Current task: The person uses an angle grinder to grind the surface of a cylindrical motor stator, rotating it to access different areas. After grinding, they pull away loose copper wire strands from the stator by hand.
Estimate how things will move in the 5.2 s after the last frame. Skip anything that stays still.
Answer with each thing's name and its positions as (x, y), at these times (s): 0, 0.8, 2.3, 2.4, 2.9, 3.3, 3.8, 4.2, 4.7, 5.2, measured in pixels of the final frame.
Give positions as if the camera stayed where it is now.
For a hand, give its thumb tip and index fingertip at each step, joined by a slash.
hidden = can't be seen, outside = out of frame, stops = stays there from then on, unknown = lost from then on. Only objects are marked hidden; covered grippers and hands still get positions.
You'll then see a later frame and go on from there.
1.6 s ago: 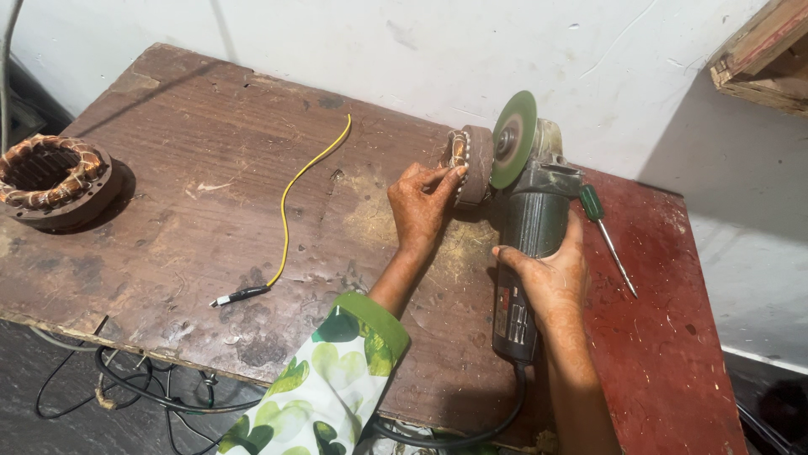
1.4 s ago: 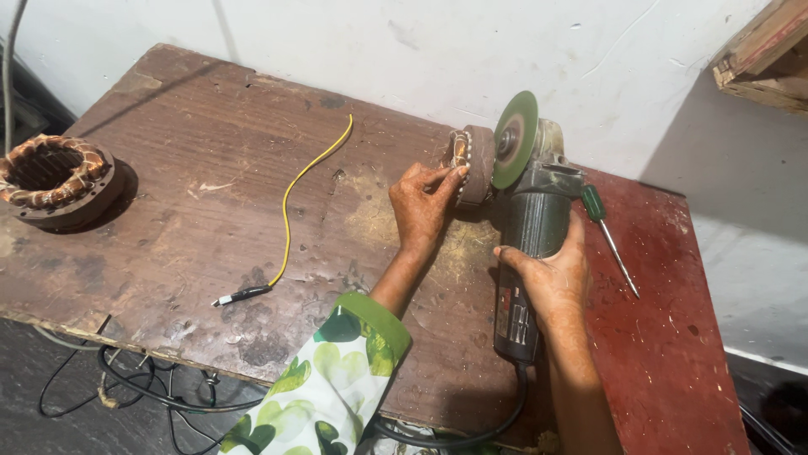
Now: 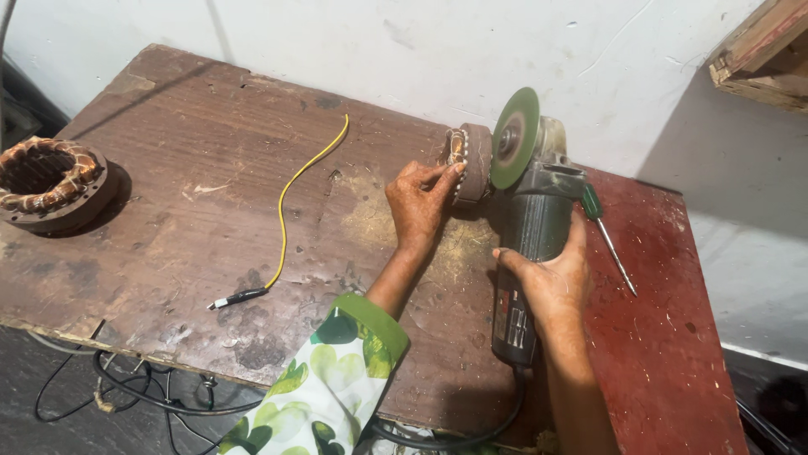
angle grinder with green disc: (533, 221) (564, 232) (532, 236) (525, 235) (506, 233) (513, 233) (514, 231) (516, 230) (518, 232) (522, 233)
small copper-wound motor stator: (468, 164) (444, 169) (422, 174) (427, 179) (428, 180) (433, 182) (436, 181) (438, 182) stops
left hand: (464, 165)/(452, 163) (429, 156)/(423, 155) (415, 172)/(414, 154) (415, 174)/(413, 156) (424, 181)/(417, 172) (431, 184)/(425, 176) (438, 180)/(432, 168) (441, 181)/(435, 169) stops
right hand: (500, 254)/(576, 205) (510, 258)/(606, 230) (482, 272)/(576, 235) (474, 272)/(562, 230) (462, 273)/(542, 221) (470, 270)/(546, 222) (472, 272)/(552, 223) (475, 270)/(554, 221) (479, 271)/(557, 222) (483, 271)/(559, 221)

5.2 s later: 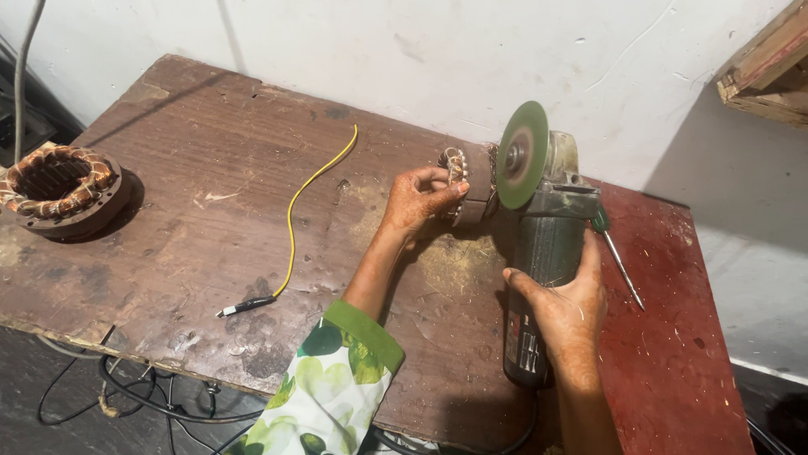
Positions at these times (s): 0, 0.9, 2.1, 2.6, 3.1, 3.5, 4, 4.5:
left hand: (471, 184)/(466, 172) (476, 181)/(469, 170) (478, 173)/(471, 157) stops

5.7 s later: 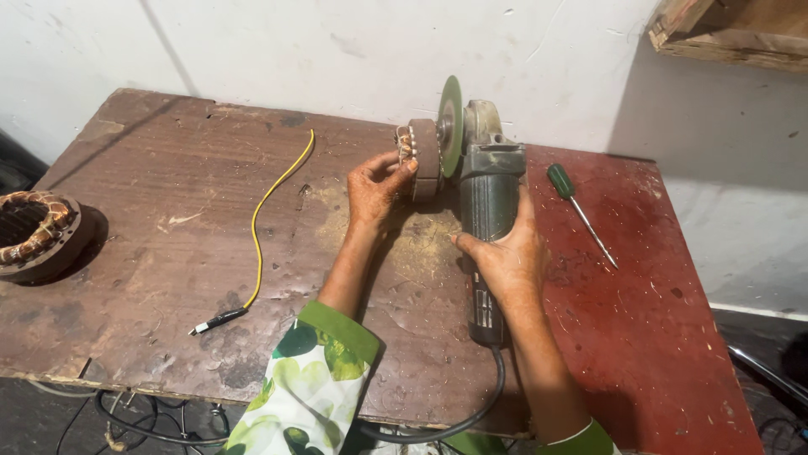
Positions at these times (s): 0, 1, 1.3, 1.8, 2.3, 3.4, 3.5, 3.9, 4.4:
angle grinder with green disc: (489, 203) (496, 202) (499, 201) (503, 201) stops
small copper-wound motor stator: (420, 158) (429, 156) (433, 156) (438, 156) stops
left hand: (418, 159)/(412, 140) (428, 154)/(421, 135) (431, 152)/(423, 134) (436, 152)/(428, 135) (438, 151)/(429, 135) (438, 146)/(427, 132) stops
right hand: (458, 241)/(522, 180) (469, 240)/(532, 181) (469, 239)/(534, 182) (476, 237)/(540, 180) (481, 236)/(546, 178) (478, 235)/(539, 179) stops

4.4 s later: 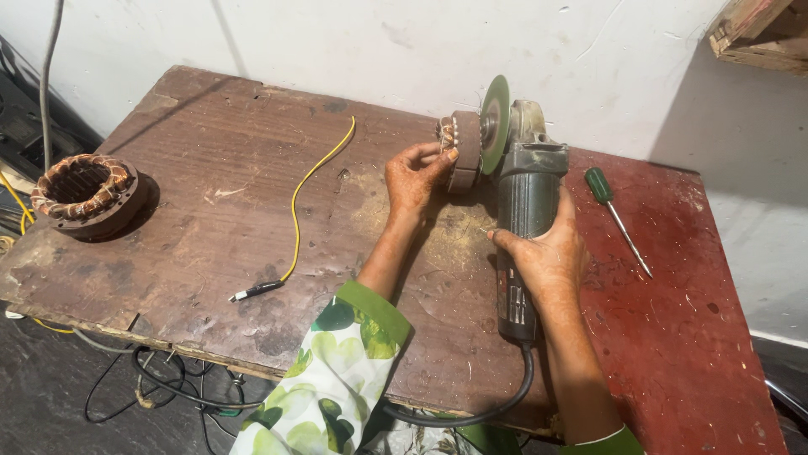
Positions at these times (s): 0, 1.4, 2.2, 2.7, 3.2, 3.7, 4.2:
angle grinder with green disc: (526, 202) (522, 202) (566, 205) (546, 202) (540, 207) stops
left hand: (463, 141)/(450, 127) (457, 140)/(444, 126) (459, 142)/(448, 129) (455, 139)/(443, 122) (457, 141)/(445, 127) (454, 194)/(446, 174) (452, 173)/(448, 158)
right hand: (493, 237)/(564, 184) (490, 238)/(560, 186) (522, 234)/(598, 191) (505, 238)/(584, 189) (501, 241)/(579, 190) (500, 243)/(580, 192) (504, 245)/(583, 198)

